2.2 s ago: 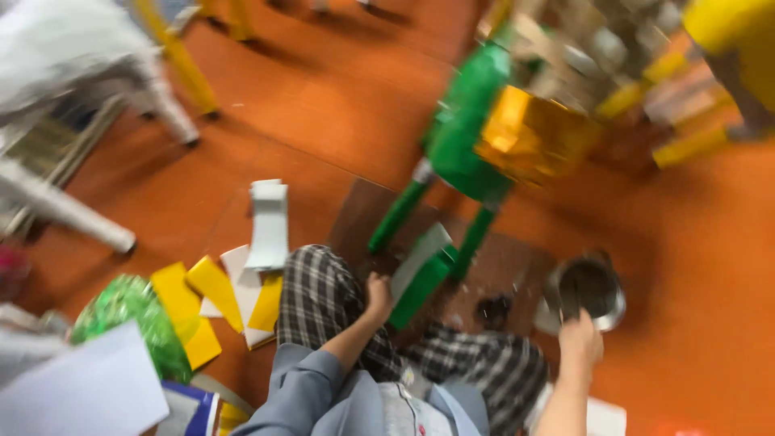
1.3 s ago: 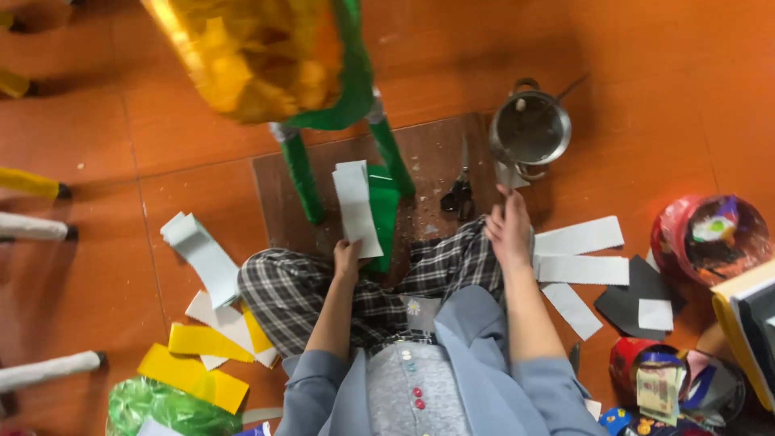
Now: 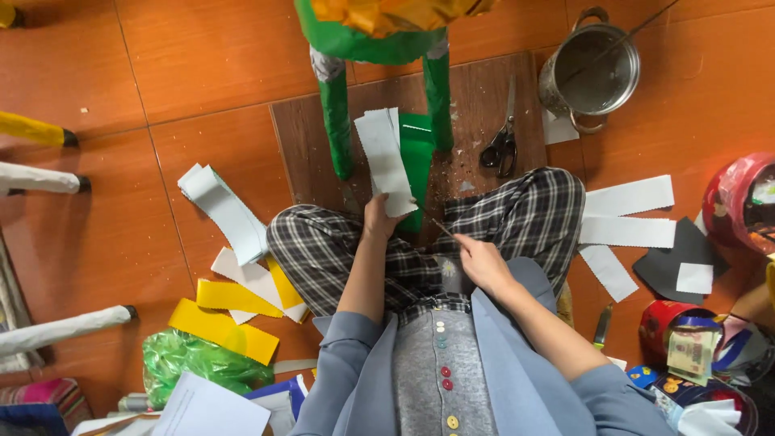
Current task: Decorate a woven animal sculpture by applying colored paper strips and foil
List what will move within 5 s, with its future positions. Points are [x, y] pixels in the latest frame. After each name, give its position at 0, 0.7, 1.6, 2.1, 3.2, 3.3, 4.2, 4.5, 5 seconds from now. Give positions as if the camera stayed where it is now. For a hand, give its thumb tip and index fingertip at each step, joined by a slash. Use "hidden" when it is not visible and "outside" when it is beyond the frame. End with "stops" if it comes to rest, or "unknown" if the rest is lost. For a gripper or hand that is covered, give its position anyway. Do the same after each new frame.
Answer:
thin glue stick: [435, 222] [383, 147] [384, 139] [408, 135] [600, 116] stops
white-backed green paper strip: [385, 165] [386, 168] [379, 167] [383, 171] [446, 180] [451, 175] outside outside outside
left hand: [387, 190]/[379, 194] [396, 193]/[385, 193] [388, 192]/[371, 195] [384, 198]/[370, 194] [431, 190]/[427, 164] [415, 195]/[420, 172] outside outside outside
right hand: [458, 258]/[443, 243] [403, 165]/[403, 170] [418, 176]/[401, 156] [424, 164]/[417, 147] [476, 166]/[466, 140] [487, 127]/[460, 137] unknown

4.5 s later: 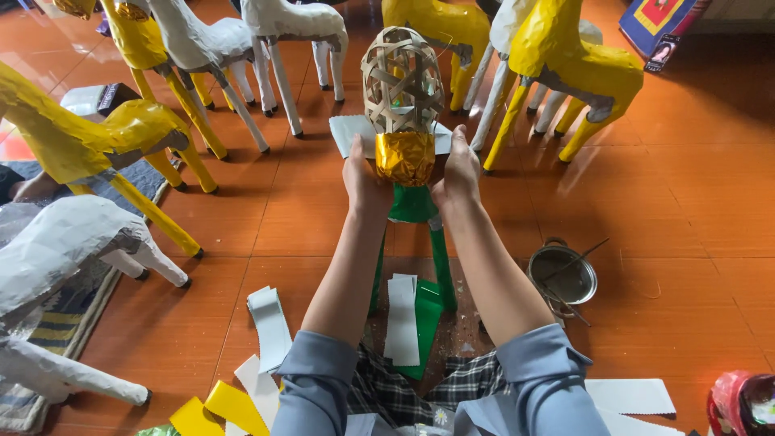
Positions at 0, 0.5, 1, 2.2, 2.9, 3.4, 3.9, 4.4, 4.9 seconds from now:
white-backed green paper strip: [394, 137] [393, 137] [394, 125] [441, 113] [436, 112] [437, 112] [439, 86] [430, 76] [408, 90]
left hand: [356, 126]/[370, 138] [363, 129]/[369, 139] [367, 116]/[373, 130] [351, 85]/[367, 91] [343, 85]/[341, 85] [359, 42]/[375, 35] [400, 71]/[353, 33] [400, 69]/[360, 34] [385, 63]/[349, 32]
right hand: [461, 118]/[444, 131] [455, 118]/[444, 132] [467, 105]/[453, 115] [411, 112]/[397, 111] [404, 114]/[394, 111] [402, 112]/[386, 113] [450, 86]/[434, 75] [420, 68]/[414, 71] [425, 53]/[446, 22]

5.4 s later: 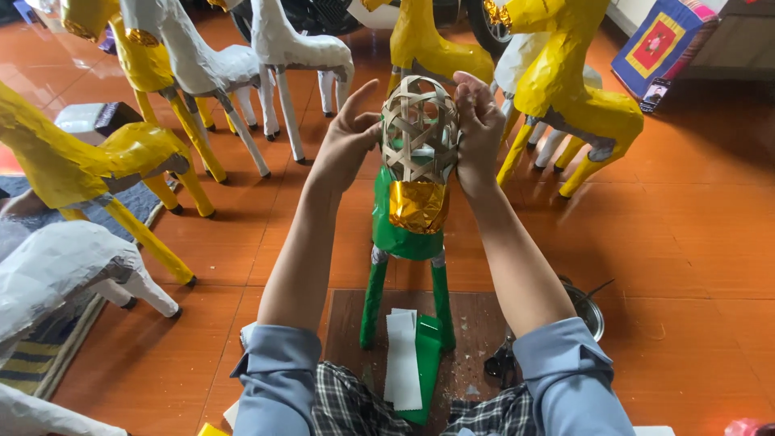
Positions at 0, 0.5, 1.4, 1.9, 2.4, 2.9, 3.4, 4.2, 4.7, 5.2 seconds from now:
thin glue stick: hidden hidden [566, 343] [539, 343] [482, 401] [403, 341] [433, 411] [419, 357] [421, 346] [552, 347]
white-backed green paper strip: [402, 361] [402, 361] [405, 358] [410, 342] [399, 352] [393, 354] [390, 344] [402, 366] [401, 362] [405, 354]
white-backed green paper strip: hidden hidden hidden hidden [418, 364] [415, 361] [412, 358] [391, 332] [391, 332] [423, 360]
left hand: [384, 127]/[374, 83] [367, 136]/[352, 85] [403, 398]/[388, 389] [397, 381]/[385, 362] [399, 385]/[392, 375] [399, 382]/[392, 382] [390, 369]/[387, 374] [405, 394]/[405, 399] [404, 392]/[404, 396] [402, 381]/[398, 361]
right hand: [463, 88]/[457, 78] [474, 108]/[486, 84] [571, 364]/[573, 351] [538, 350]/[532, 349] [497, 382]/[488, 373] [405, 359]/[412, 367] outside/[430, 422] [427, 381]/[425, 367] [439, 374]/[433, 355] [568, 363]/[567, 354]

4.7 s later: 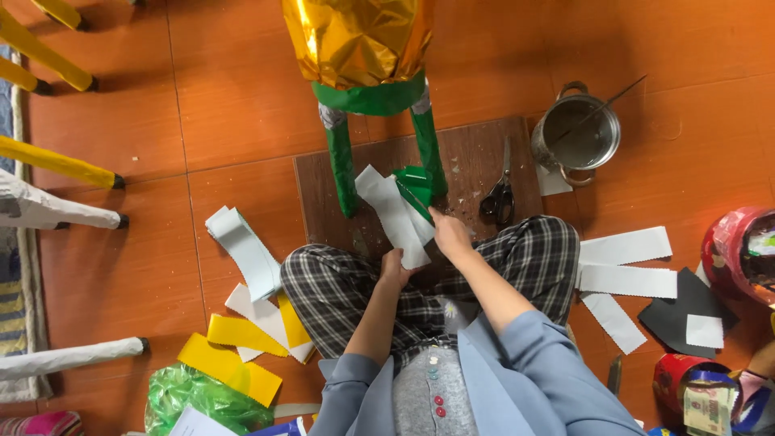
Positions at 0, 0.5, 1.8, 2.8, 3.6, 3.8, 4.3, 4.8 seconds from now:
thin glue stick: [415, 199] [576, 174] [596, 187] stops
white-backed green paper strip: [396, 222] [396, 218] [380, 25] outside outside outside outside outside
white-backed green paper strip: [379, 191] [417, 219] [393, 227] stops
left hand: [405, 247]/[404, 247] [401, 245]/[392, 222] [261, 27]/outside outside/[307, 1] [357, 20]/outside [348, 27]/outside [382, 24]/[322, 14] outside
right hand: [441, 227]/[431, 208] [586, 189]/[585, 178] outside outside outside [401, 75]/outside unknown

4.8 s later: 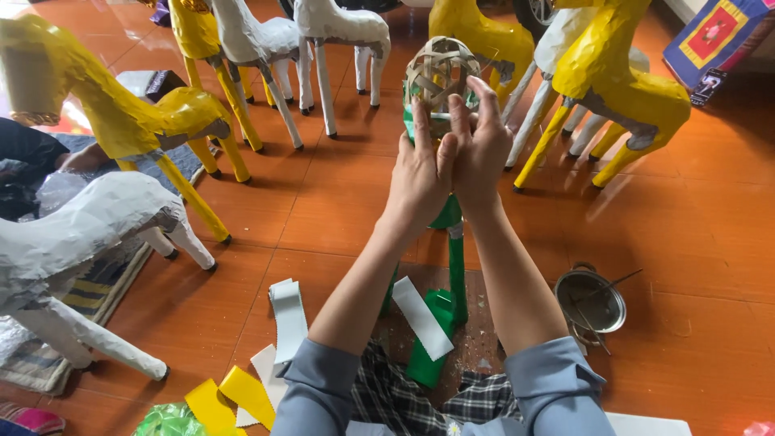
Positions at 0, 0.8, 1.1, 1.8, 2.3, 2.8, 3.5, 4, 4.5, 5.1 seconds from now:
green woven horse sculpture with gold foil muzzle: [442, 176] [442, 176] [442, 176] [442, 176] [442, 176] [442, 176] [435, 170] [477, 129] [432, 198] [416, 207]
white-backed green paper strip: [430, 119] [428, 125] [426, 129] [417, 133] [412, 130] [410, 144] [424, 158] hidden hidden hidden
left hand: [450, 134]/[414, 101] [428, 125]/[455, 123] [423, 140]/[427, 137] [390, 116]/[425, 121] [395, 113]/[424, 122] [380, 122]/[389, 107] [363, 316]/[365, 312] [365, 302]/[357, 293] [414, 328]/[405, 311] [417, 327]/[400, 332]
right hand: [455, 97]/[469, 75] [475, 93]/[479, 77] [472, 95]/[476, 77] [423, 106]/[459, 84] [401, 85]/[420, 51] unknown

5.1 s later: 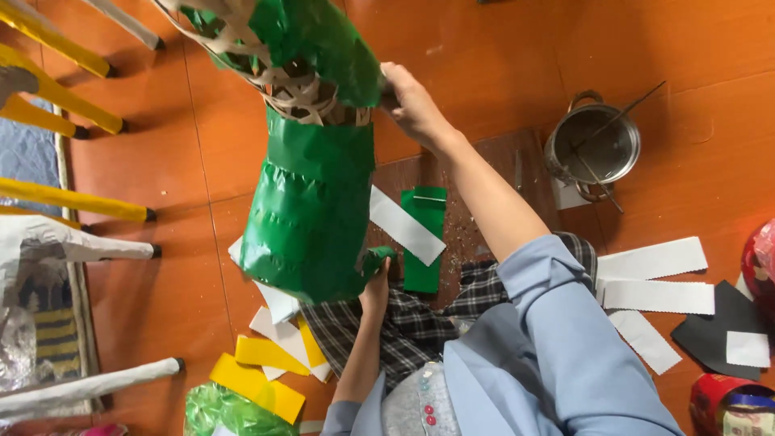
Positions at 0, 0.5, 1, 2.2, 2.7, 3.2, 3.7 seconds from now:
green woven horse sculpture with gold foil muzzle: [315, 139] [316, 160] stops
thin glue stick: [598, 180] [598, 180] [598, 180] [469, 241] [436, 246] [457, 285] [410, 215]
white-backed green paper strip: [403, 225] [400, 218] [422, 238] [416, 231] [420, 236] [415, 237] [412, 236]
left hand: [384, 259]/[368, 268] [416, 276]/[406, 265] [427, 259]/[422, 256] [418, 253]/[409, 247] [416, 256]/[414, 253] [407, 254]/[408, 258] [410, 257]/[410, 260]
right hand: [373, 109]/[373, 75] [422, 247]/[429, 230] [457, 248]/[463, 237] [478, 248]/[471, 238] [449, 263]/[434, 247] [478, 323]/[468, 307] [436, 251]/[419, 232]

